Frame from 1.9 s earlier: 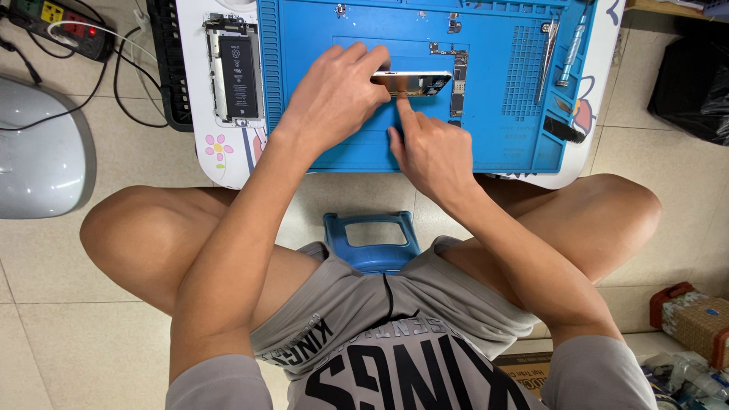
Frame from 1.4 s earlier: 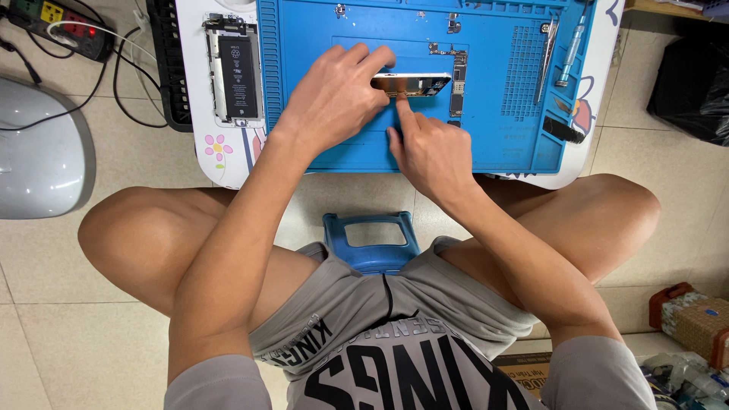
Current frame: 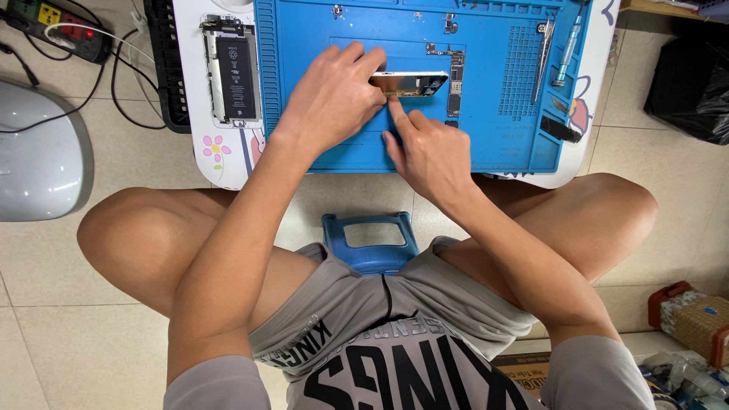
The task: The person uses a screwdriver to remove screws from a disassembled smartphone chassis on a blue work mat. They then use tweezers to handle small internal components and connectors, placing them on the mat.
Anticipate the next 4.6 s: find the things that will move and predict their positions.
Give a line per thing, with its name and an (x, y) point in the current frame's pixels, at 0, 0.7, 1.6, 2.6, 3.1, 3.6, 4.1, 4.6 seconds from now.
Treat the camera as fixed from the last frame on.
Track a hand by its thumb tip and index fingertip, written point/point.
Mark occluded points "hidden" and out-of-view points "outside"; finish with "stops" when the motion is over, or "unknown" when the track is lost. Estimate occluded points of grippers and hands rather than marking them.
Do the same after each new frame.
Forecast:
blue and silver precision screwdriver: (568, 48) (568, 48) (572, 44) (504, 100) (429, 120) (417, 128) (419, 131) (421, 134)
left hand: (376, 88)/(362, 108) (380, 94)/(368, 110) (372, 95)/(399, 85) (390, 96)/(394, 107) (391, 104)/(389, 106) (393, 117)/(396, 109) (408, 130)/(389, 123) (400, 128)/(394, 120)
right hand: (386, 132)/(392, 99) (385, 133)/(391, 101) (562, 63)/(569, 72) (472, 94)/(473, 96) (437, 115)/(432, 116) (431, 125)/(433, 122) (411, 132)/(406, 130) (401, 134)/(397, 128)

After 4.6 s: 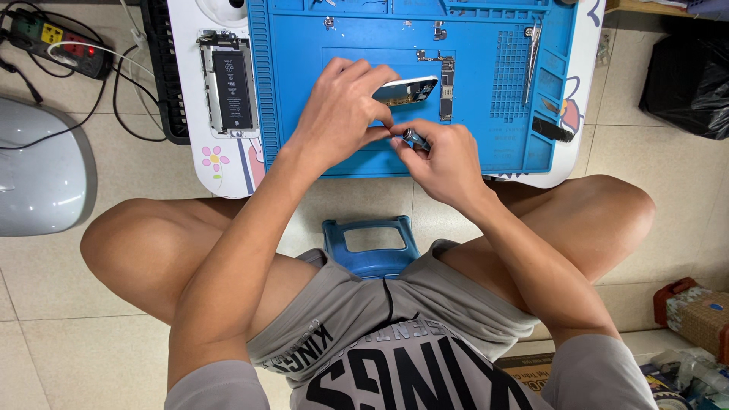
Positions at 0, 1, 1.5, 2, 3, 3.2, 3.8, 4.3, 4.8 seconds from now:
blue and silver precision screwdriver: (415, 139) (455, 122) (459, 118) (448, 121) (446, 118) (447, 117) (456, 116) (432, 103) (420, 100)
left hand: (393, 133)/(388, 126) (395, 123)/(390, 125) (398, 124)/(393, 121) (399, 125)/(393, 122) (400, 131)/(398, 117) (398, 134)/(399, 113) (372, 96)/(408, 81) (375, 92)/(406, 78) (370, 91)/(400, 79)
right hand: (394, 139)/(391, 134) (441, 110)/(423, 104) (450, 104)/(444, 115) (444, 109)/(430, 117) (437, 107)/(437, 111) (439, 107)/(439, 111) (477, 94)/(445, 113) (420, 95)/(435, 89) (414, 84)/(422, 81)

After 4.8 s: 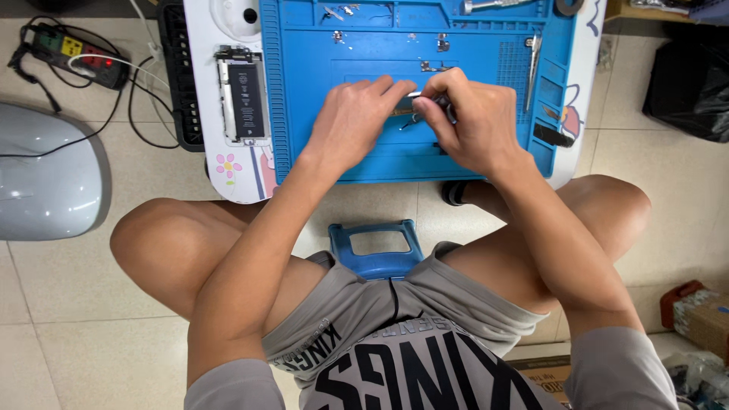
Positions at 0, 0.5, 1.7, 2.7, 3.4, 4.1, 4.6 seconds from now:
silver smartphone chassis: (404, 105) (401, 107) (402, 109) (398, 107) (392, 107) stops
blue and silver precision screwdriver: (426, 112) (417, 102) (418, 98) (405, 99) (400, 99) (393, 99) (391, 99)
left hand: (378, 102)/(407, 91) (379, 110)/(405, 91) (377, 109)/(392, 103) (377, 103)/(386, 103) (380, 109)/(378, 106) (383, 111)/(376, 107) (382, 108)/(372, 104)
right hand: (420, 96)/(427, 93) (416, 96)/(415, 93) (411, 93)/(415, 96) (415, 92)/(409, 89) (404, 93)/(403, 83) (392, 94)/(398, 90) (384, 96)/(395, 94)

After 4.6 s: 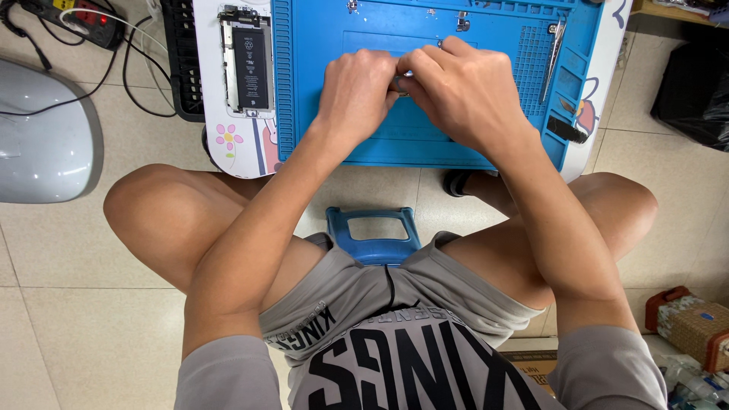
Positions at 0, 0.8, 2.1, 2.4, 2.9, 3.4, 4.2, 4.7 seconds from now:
right hand: (400, 72)/(412, 71) (406, 70)/(412, 73) (419, 71)/(418, 75) (420, 75)/(415, 68) (431, 73)/(429, 74) (424, 80)/(416, 70) (410, 69)/(418, 64) (409, 71)/(419, 64)

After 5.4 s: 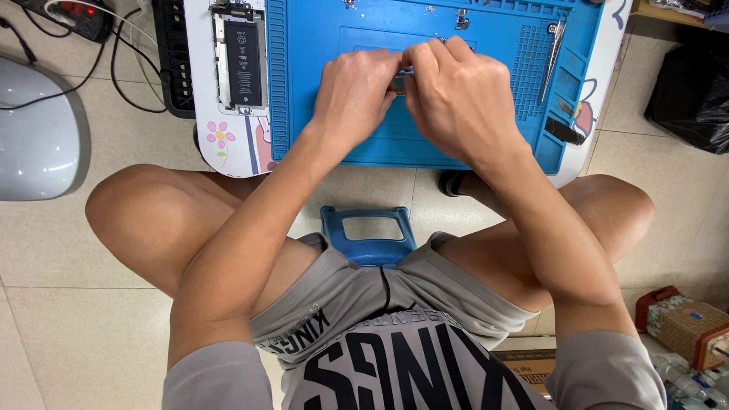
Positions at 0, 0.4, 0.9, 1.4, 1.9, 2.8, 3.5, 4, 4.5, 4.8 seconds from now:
blue and silver precision screwdriver: (408, 72) (408, 74) (406, 71) (407, 72) (406, 75) (422, 76) (422, 76) (420, 75) (413, 72) (408, 72)

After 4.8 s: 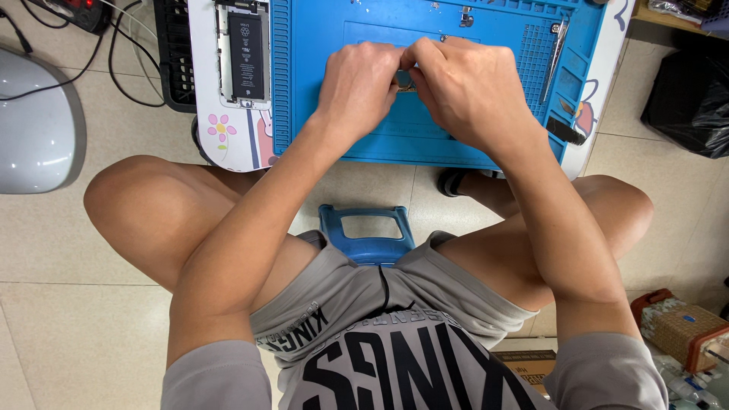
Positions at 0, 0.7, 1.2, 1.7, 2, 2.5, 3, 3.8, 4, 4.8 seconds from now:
silver smartphone chassis: (403, 80) (404, 81) (404, 81) (400, 80) (402, 80) (411, 80) (411, 82) (415, 88) (406, 92) (424, 95)
blue and silver precision screwdriver: (413, 67) (415, 69) (412, 66) (412, 70) (417, 69) (535, 54) (587, 45) (485, 95) (481, 100) (471, 104)
left hand: (388, 75)/(393, 74) (387, 78)/(397, 73) (387, 77)/(397, 74) (389, 79)/(396, 74) (389, 80)/(393, 78) (384, 78)/(407, 74) (385, 79)/(406, 77) (426, 66)/(430, 53) (437, 17)/(437, 20) outside
right hand: (417, 64)/(419, 60) (421, 64)/(421, 65) (413, 55)/(431, 67) (414, 62)/(420, 70) (407, 61)/(437, 78) (533, 30)/(552, 38) outside/(587, 13) (466, 90)/(460, 83) (464, 94)/(459, 89) (474, 103)/(467, 101)

